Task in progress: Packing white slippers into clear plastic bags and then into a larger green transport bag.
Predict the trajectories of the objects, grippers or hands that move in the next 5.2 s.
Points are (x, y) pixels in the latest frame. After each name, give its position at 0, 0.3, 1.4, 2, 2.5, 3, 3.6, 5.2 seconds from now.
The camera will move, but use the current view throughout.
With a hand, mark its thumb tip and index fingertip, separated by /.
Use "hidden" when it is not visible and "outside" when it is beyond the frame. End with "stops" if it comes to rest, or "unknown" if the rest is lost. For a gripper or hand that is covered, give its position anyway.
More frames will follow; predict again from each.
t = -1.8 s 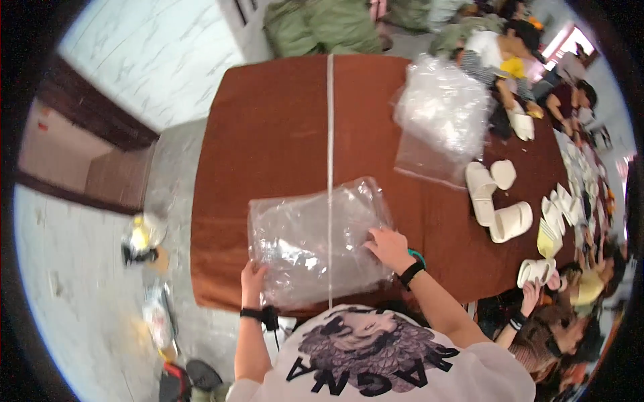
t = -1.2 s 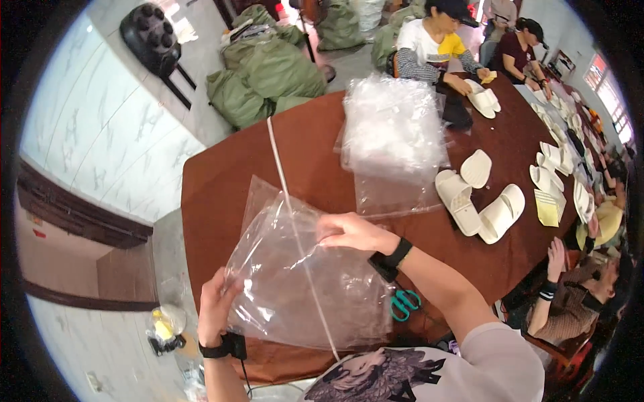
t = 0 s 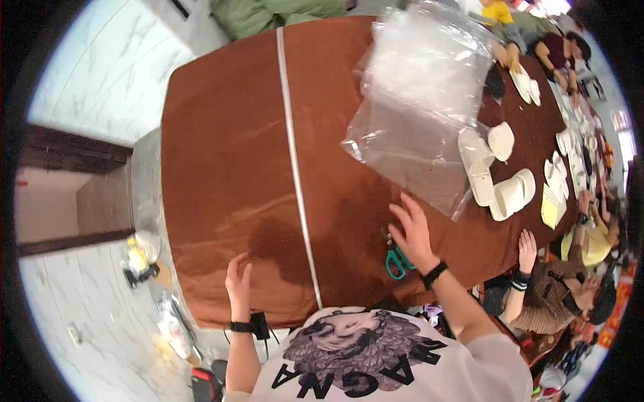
green woven sack: hidden hidden hidden hidden hidden (287, 33) (287, 33) (310, 34)
left hand: (249, 266)/(244, 256) (223, 295)/(218, 288) (209, 356)/(209, 352) (185, 340)/(187, 337) (142, 269)/(145, 267) (131, 184)/(134, 185) (162, 117)/(166, 118) (274, 2)/(277, 4)
right hand: (396, 225)/(396, 203) (417, 243)/(417, 221) (211, 267)/(201, 253) (199, 250)/(195, 235) (181, 191)/(185, 178) (187, 193)/(200, 179) (192, 156)/(203, 159) (292, 24)/(295, 22)

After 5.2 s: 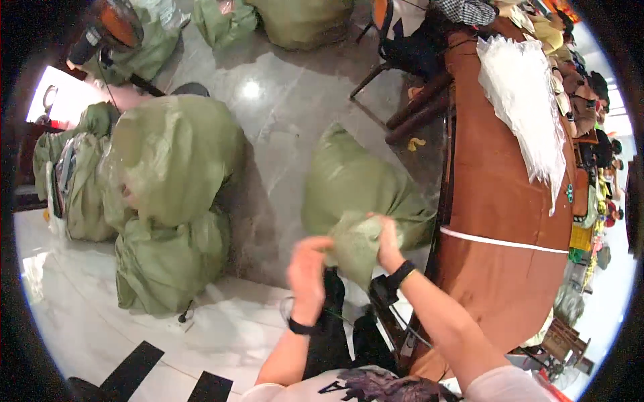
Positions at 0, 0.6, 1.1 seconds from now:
green woven sack: (357, 196) (435, 257) (508, 226)
left hand: (304, 254)/(306, 247) (249, 262)/(256, 257) (415, 361)/(405, 331)
right hand: (365, 225)/(352, 218) (593, 259)/(591, 252) (609, 253)/(608, 246)

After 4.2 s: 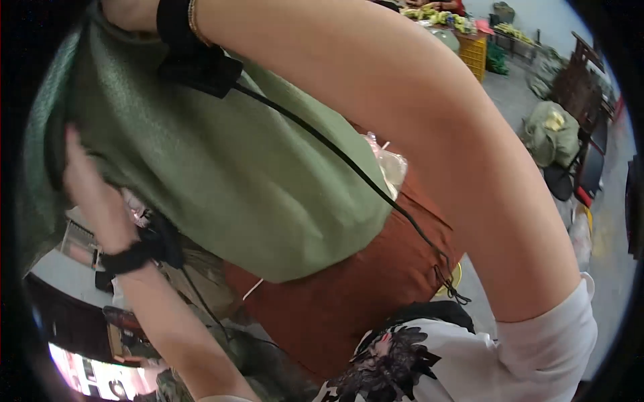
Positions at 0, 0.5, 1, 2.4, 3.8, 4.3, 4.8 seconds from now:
green woven sack: (231, 171) (212, 188) (146, 196) (217, 298) (215, 327) (219, 315) (223, 328)
pile of bagged slippers: (387, 166) (387, 166) (387, 166) (387, 166) (258, 270) (303, 270) (322, 252)
left hand: (87, 142)/(93, 125) (63, 183)/(65, 168) (130, 247)/(112, 229) (189, 366)/(186, 358) (197, 297)/(198, 294) (194, 308)/(194, 302) (211, 327)/(213, 326)

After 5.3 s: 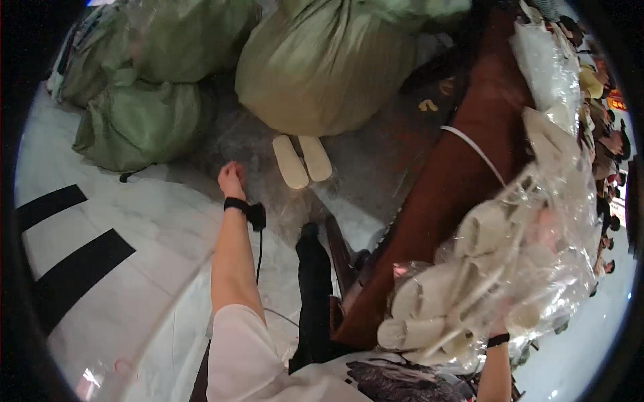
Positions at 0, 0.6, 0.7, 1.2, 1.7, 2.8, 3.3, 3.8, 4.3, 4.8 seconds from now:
pile of bagged slippers: (503, 256) (524, 265) (528, 267) (543, 273) (509, 245) (509, 262) (502, 257) (507, 247) stops
bagged pair of white slippers: (303, 161) (309, 163) (306, 160) (292, 216) (459, 241) (476, 279) (503, 303) (495, 323) (495, 323) hidden
left hand: (234, 163)/(236, 161) (301, 186)/(283, 189) (301, 180)/(285, 182) (289, 230)/(285, 228) (370, 323)/(353, 298) (407, 307)/(389, 278) (437, 311)/(433, 280) (420, 383)/(428, 379) (451, 380)/(451, 378) (489, 368)/(487, 366)
right hand: (485, 292)/(490, 279) (512, 334)/(515, 324) (534, 338)/(537, 328) (484, 333)/(487, 323) (485, 271)/(504, 249) (486, 359)/(508, 356) (488, 337)/(507, 333) (460, 390)/(473, 391) outside (450, 399)/(456, 396)

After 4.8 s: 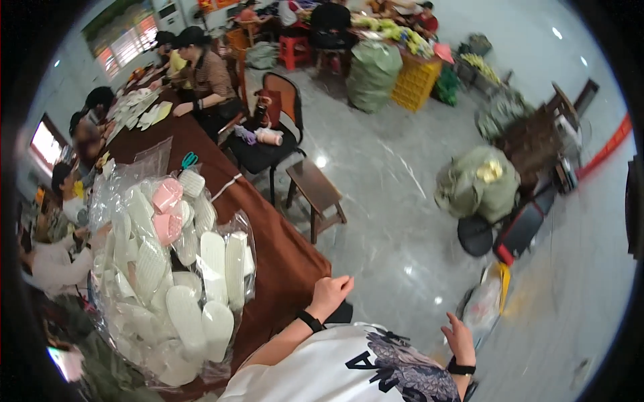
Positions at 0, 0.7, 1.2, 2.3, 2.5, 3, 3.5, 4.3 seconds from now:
clear plastic bag: hidden (190, 185) (190, 185) (190, 185) (190, 185) (190, 185) (182, 184) (202, 174)
pair of white slippers: hidden (190, 185) (190, 185) (190, 185) (190, 185) (190, 185) (182, 184) (203, 173)
left hand: (354, 281)/(344, 286) (299, 241)/(294, 247) (276, 246)/(258, 252) (211, 193)/(195, 207) (196, 184)/(191, 195) (196, 164)/(202, 167) (203, 182)/(205, 184) (228, 195)/(229, 197)
right hand: (443, 330)/(450, 314) (397, 147)/(403, 151) (294, 117)/(302, 118) (185, 125)/(186, 122) (174, 131)/(171, 130) (187, 142)/(174, 145) (183, 171)/(176, 177) (185, 154)/(178, 156)

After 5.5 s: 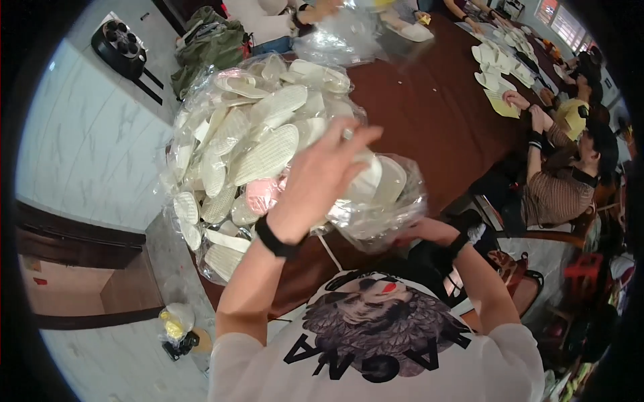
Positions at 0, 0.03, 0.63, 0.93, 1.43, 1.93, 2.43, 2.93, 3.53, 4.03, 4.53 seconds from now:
clear plastic bag: (377, 201) (373, 201) (390, 184) (379, 200) (367, 213) (370, 221) (370, 219) (355, 224) (352, 228) (355, 234) (332, 253)
pair of white slippers: (374, 186) (367, 189) (384, 198) (371, 212) (361, 221) (361, 223) (365, 219) (438, 141) (462, 84) stops
bagged pair of white slippers: (346, 131) (346, 131) (346, 131) (346, 131) (346, 131) (346, 131) (346, 131) (346, 131) (343, 130) (417, 124) (391, 209)
left hand: (354, 164)/(360, 149) (360, 150)/(366, 134) (346, 221)/(341, 217) (311, 222)/(309, 219) (332, 246)/(335, 245) (327, 246)/(331, 245) (325, 245)/(331, 243) (299, 258)/(305, 258) (300, 258)/(303, 258) (300, 259)/(303, 257) (291, 255)/(283, 253)
right hand: (401, 233)/(394, 231) (396, 241)/(389, 242) (433, 155)/(438, 144) (431, 181)/(427, 183) (398, 196)/(402, 201) (410, 223)/(406, 222) (412, 209)/(409, 200) (487, 142)/(489, 137) (308, 140)/(285, 137) (432, 156)/(425, 151) (438, 175)/(435, 182)

